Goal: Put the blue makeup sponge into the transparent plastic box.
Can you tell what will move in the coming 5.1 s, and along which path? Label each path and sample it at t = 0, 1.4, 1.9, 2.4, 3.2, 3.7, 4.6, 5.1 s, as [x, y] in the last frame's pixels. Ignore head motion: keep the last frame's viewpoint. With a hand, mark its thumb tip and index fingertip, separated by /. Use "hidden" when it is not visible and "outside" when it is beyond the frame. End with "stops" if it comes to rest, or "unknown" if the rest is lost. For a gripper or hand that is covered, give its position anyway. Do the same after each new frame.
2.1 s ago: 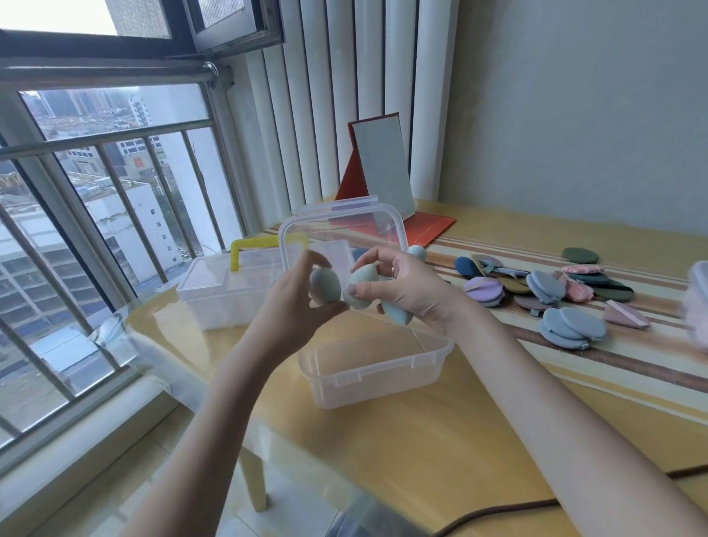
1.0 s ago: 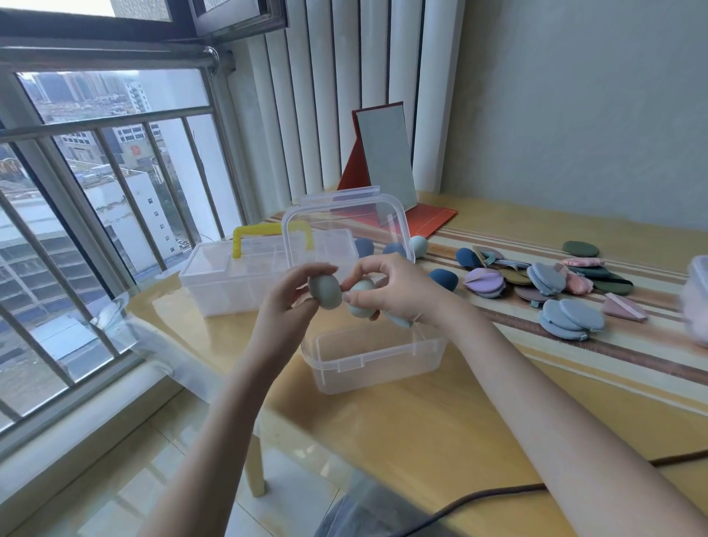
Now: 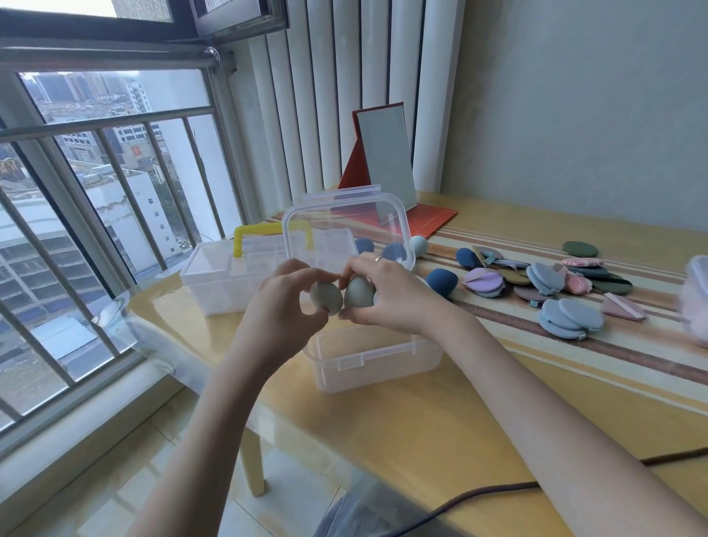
pale green makeup sponge: [326, 297] hidden [310, 319] stops
pale green makeup sponge: [360, 292] [326, 340] stops
pale green makeup sponge: hidden [353, 323] [351, 322] [376, 344] [336, 333] [334, 346] [314, 373] [313, 378]
left hand: [325, 309]/[338, 281] [315, 313]/[325, 294] [340, 348]/[336, 307] [339, 345]/[330, 297] [332, 345]/[328, 304] [335, 344]/[328, 303] [327, 339]/[333, 305] [339, 330]/[343, 287]
right hand: [334, 311]/[338, 286] [331, 345]/[316, 318] [332, 340]/[329, 320] [332, 341]/[320, 304] [331, 326]/[318, 321] [359, 327]/[335, 328] [327, 352]/[328, 355] [331, 347]/[327, 317]

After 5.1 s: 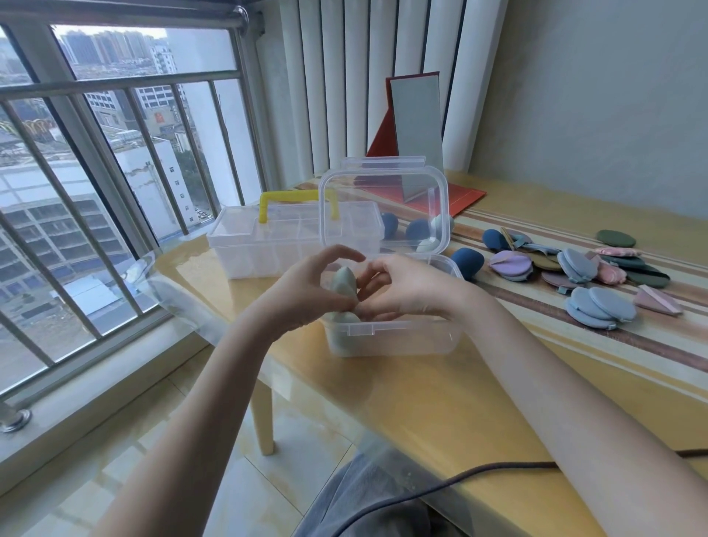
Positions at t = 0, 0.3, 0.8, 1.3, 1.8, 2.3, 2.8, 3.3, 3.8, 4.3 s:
pale green makeup sponge: [355, 305] [355, 305] [355, 305] [355, 305] [355, 305] [353, 310] [337, 307] [340, 308] [337, 308] [334, 310]
left hand: [362, 301]/[368, 258] [362, 320]/[369, 263] [381, 308]/[364, 267] [340, 254]/[344, 250] [338, 259]/[345, 256] [338, 277]/[347, 268] [330, 277]/[339, 272] [314, 252]/[331, 244] [331, 276]/[335, 259] [332, 275]/[344, 269]
right hand: [353, 317]/[350, 288] [359, 309]/[351, 283] [377, 272]/[352, 268] [372, 269]/[348, 268] [369, 288]/[352, 270] [358, 293]/[357, 289] [344, 313]/[340, 295] [349, 303]/[351, 292] [349, 316]/[333, 294] [350, 316]/[336, 295]

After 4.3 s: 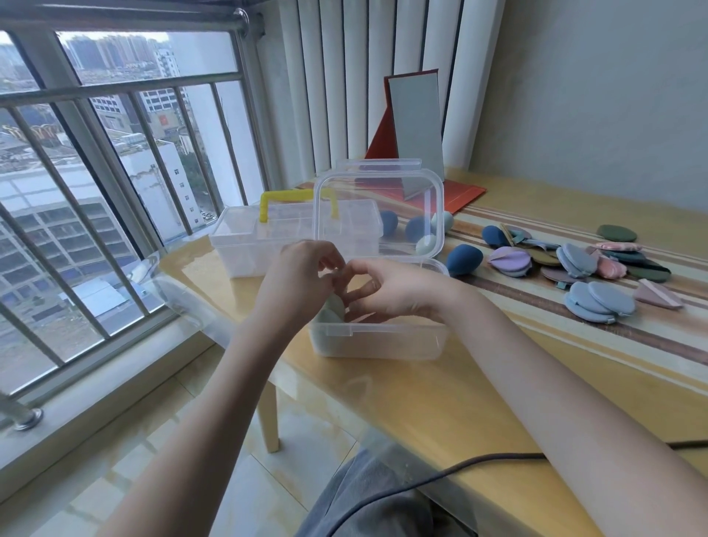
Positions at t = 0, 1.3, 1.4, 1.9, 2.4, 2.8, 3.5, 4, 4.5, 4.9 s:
pale green makeup sponge: [442, 221] [442, 221] [442, 221] [446, 219] hidden hidden hidden [454, 204] [401, 261] [395, 267]
pale green makeup sponge: [426, 245] [426, 245] [426, 245] [426, 245] [446, 247] [460, 249] [454, 231] [441, 183] [379, 245] [374, 246]
dark blue angled makeup sponge: [494, 236] [494, 236] [494, 236] [494, 236] [494, 236] [487, 225] [472, 206] [422, 148] [356, 221] [352, 212]
left hand: [331, 273]/[343, 267] [345, 252]/[369, 249] [344, 253]/[366, 247] [339, 253]/[364, 247] [339, 254]/[364, 247] [339, 253]/[363, 245] [341, 253]/[364, 245] [352, 245]/[365, 225] [393, 236]/[373, 191] [394, 261]/[381, 198]
right hand: [349, 312]/[335, 292] [503, 190]/[497, 184] [482, 209]/[470, 200] [436, 224]/[440, 211] [417, 259]/[421, 237] [449, 227]/[489, 222] [444, 230]/[458, 206] [445, 165]/[434, 164] [373, 225]/[367, 230] [362, 208]/[347, 216]

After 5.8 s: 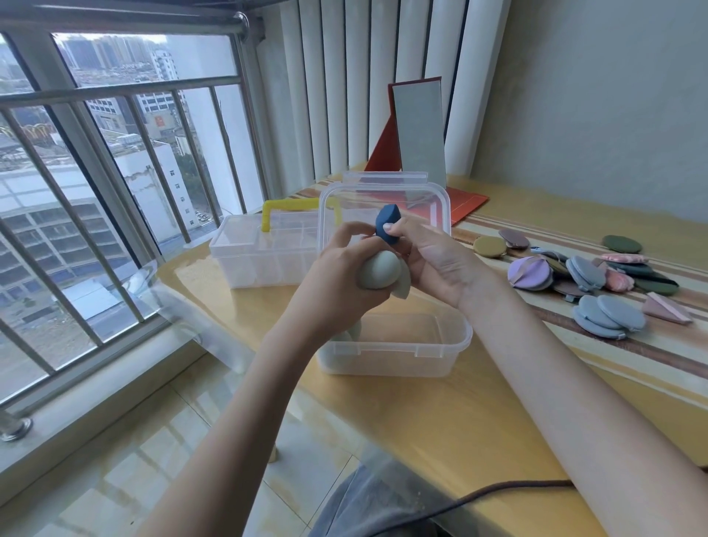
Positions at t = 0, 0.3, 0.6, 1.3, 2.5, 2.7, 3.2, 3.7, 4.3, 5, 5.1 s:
pale green makeup sponge: [400, 282] [390, 258] [361, 243] [363, 251] [359, 250] [346, 246] [351, 245] [365, 260] hidden hidden hidden
pale green makeup sponge: [378, 269] [361, 251] [334, 237] [343, 242] [338, 242] [325, 239] [330, 241] [350, 248] [359, 256] stops
dark blue angled makeup sponge: [387, 223] [398, 220] [393, 234] [398, 354] [385, 314] [373, 304] [366, 301] [360, 300] [366, 309] stops
left hand: [391, 287]/[393, 255] [383, 261]/[367, 244] [354, 242]/[334, 232] [351, 253]/[341, 236] [345, 252]/[334, 238] [335, 248]/[323, 233] [346, 250]/[329, 238] [359, 262]/[345, 241] [377, 261]/[359, 241] [363, 272]/[348, 194] [363, 273]/[342, 198]
right hand: [383, 226]/[376, 224] [395, 220]/[379, 213] [394, 233]/[386, 217] [415, 342]/[399, 323] [375, 324]/[368, 311] [370, 306]/[366, 295] [378, 290]/[368, 277] [371, 293]/[364, 290] [363, 247]/[368, 279] [368, 248]/[371, 262] [375, 248]/[379, 255]

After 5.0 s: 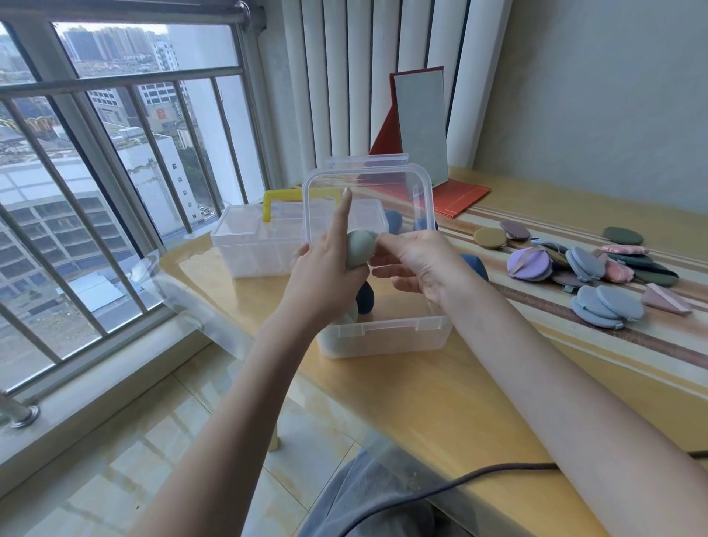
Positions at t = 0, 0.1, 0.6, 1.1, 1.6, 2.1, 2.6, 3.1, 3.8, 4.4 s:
pale green makeup sponge: hidden hidden [389, 256] [379, 304] [369, 305] [364, 303] [360, 304] stops
pale green makeup sponge: [360, 247] [359, 246] [359, 253] [367, 270] [360, 260] [321, 240] [336, 256] [354, 267] [373, 271] [381, 284]
left hand: [363, 261]/[348, 183] [362, 262]/[341, 187] [356, 265]/[349, 242] [368, 278]/[361, 256] [356, 271]/[356, 244] [351, 251]/[327, 239] [358, 274]/[344, 254] [373, 287]/[356, 259] [365, 294]/[358, 256] [366, 283]/[364, 277]
right hand: [368, 237]/[371, 251] [375, 237]/[378, 244] [388, 241]/[382, 240] [379, 310]/[365, 283] [371, 307]/[358, 286] [370, 308]/[362, 281] [356, 305]/[366, 278] [363, 306]/[356, 283] [374, 267]/[359, 261] [379, 301]/[369, 280]

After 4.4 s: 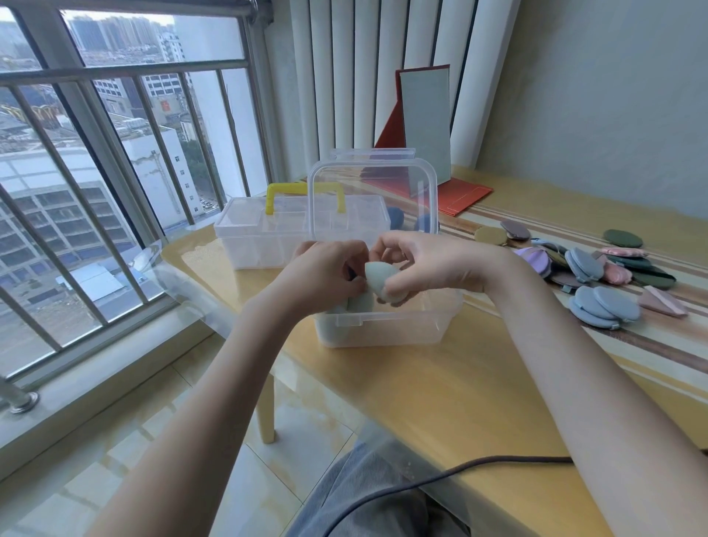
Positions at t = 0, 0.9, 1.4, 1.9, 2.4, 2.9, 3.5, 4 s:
pale green makeup sponge: [382, 278] [366, 317] stops
left hand: [366, 277]/[365, 271] [344, 255]/[364, 256] [349, 262]/[364, 257] [337, 260]/[355, 246] [323, 254]/[353, 244] [310, 249]/[342, 237] [331, 225]/[354, 227] [504, 268]/[536, 245]
right hand: [379, 295]/[370, 275] [382, 318]/[356, 293] [364, 300]/[358, 284] [353, 297]/[362, 266] [363, 298]/[358, 268] [371, 291]/[366, 270] [403, 237]/[388, 242] [522, 249]/[510, 241]

